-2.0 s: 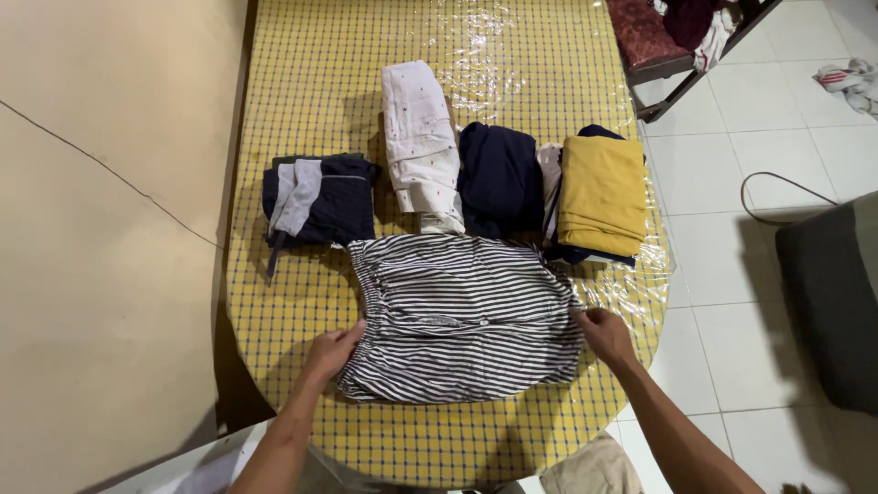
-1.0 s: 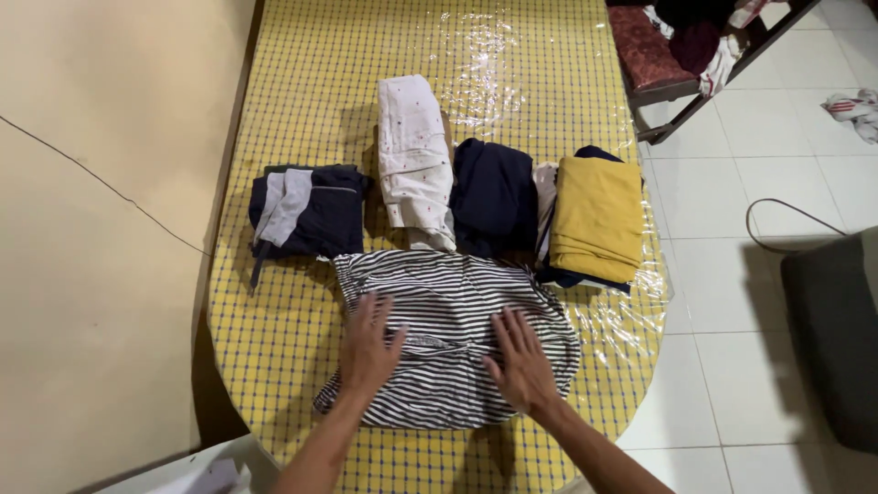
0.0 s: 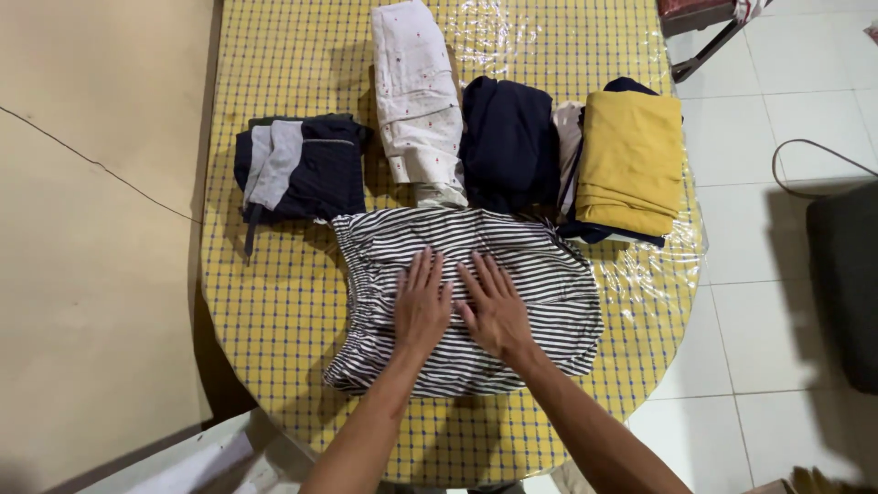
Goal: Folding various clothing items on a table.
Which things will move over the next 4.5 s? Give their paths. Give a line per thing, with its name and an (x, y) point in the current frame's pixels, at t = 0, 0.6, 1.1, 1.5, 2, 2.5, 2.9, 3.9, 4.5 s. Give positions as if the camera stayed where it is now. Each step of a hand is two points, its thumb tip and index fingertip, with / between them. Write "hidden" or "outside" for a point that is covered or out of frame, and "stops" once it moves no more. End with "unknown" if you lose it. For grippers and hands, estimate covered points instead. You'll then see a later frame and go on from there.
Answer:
left hand: (449, 281)/(436, 253) (421, 284)/(401, 252) (395, 285)/(377, 255) (447, 282)/(434, 249) (402, 275)/(382, 246) (452, 281)/(442, 247) (397, 264)/(374, 236) (466, 306)/(456, 271) (481, 322)/(473, 291)
right hand: (459, 300)/(463, 261) (491, 291)/(509, 253) (519, 294)/(540, 258) (503, 281)/(525, 243) (575, 274)/(600, 248) (501, 280)/(517, 243) (563, 271)/(600, 247) (478, 305)/(488, 269) (490, 326)/(496, 291)

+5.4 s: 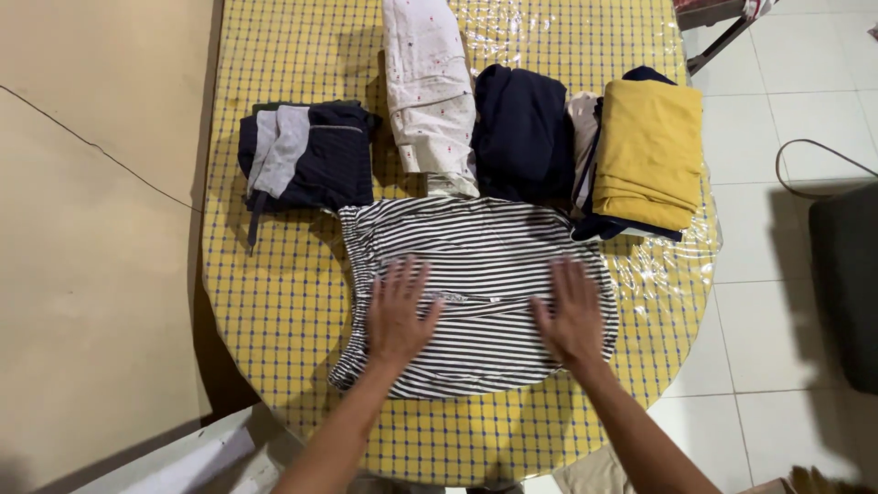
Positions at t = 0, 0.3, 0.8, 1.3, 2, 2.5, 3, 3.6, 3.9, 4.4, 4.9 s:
black and white striped shorts: (479, 298) (479, 298) (479, 298) (479, 298) (479, 298) (472, 306) (480, 306) (485, 325) stops
left hand: (442, 302)/(427, 265) (436, 289)/(423, 254) (459, 287)/(451, 258) (419, 264)/(405, 230) (429, 245)/(412, 211) (397, 229)/(406, 204) (383, 232)/(394, 226) (384, 285)/(395, 273) (436, 303)/(414, 289) (470, 274)/(453, 238) (502, 282)/(497, 247)
right hand: (536, 298)/(559, 259) (521, 309)/(538, 271) (509, 291)/(521, 260) (542, 269)/(563, 236) (522, 248)/(549, 211) (534, 258)/(538, 232) (570, 240)/(557, 234) (616, 270)/(593, 262) (583, 293)/(579, 271) (491, 279)/(509, 242) (512, 273)/(522, 234)

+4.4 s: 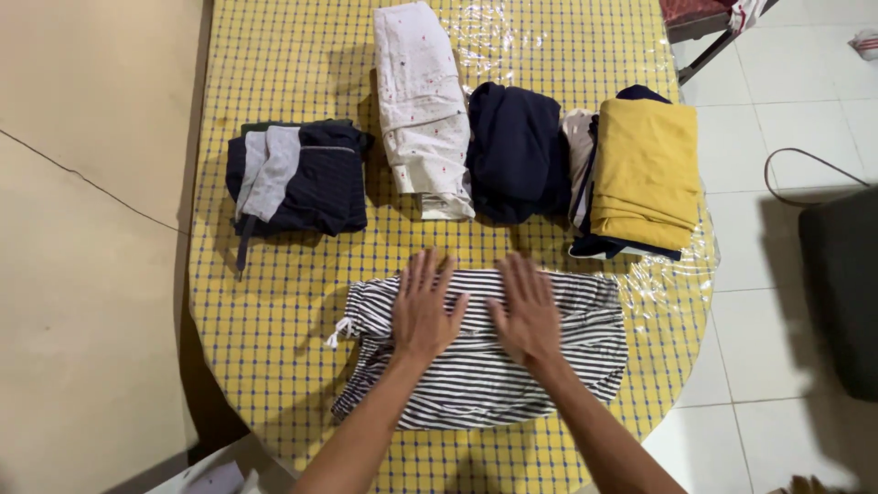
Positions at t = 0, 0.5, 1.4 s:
left hand: (466, 292)/(449, 254) (500, 299)/(493, 263) (478, 300)/(465, 260)
right hand: (489, 297)/(505, 258) (510, 292)/(519, 251) (500, 307)/(504, 266)

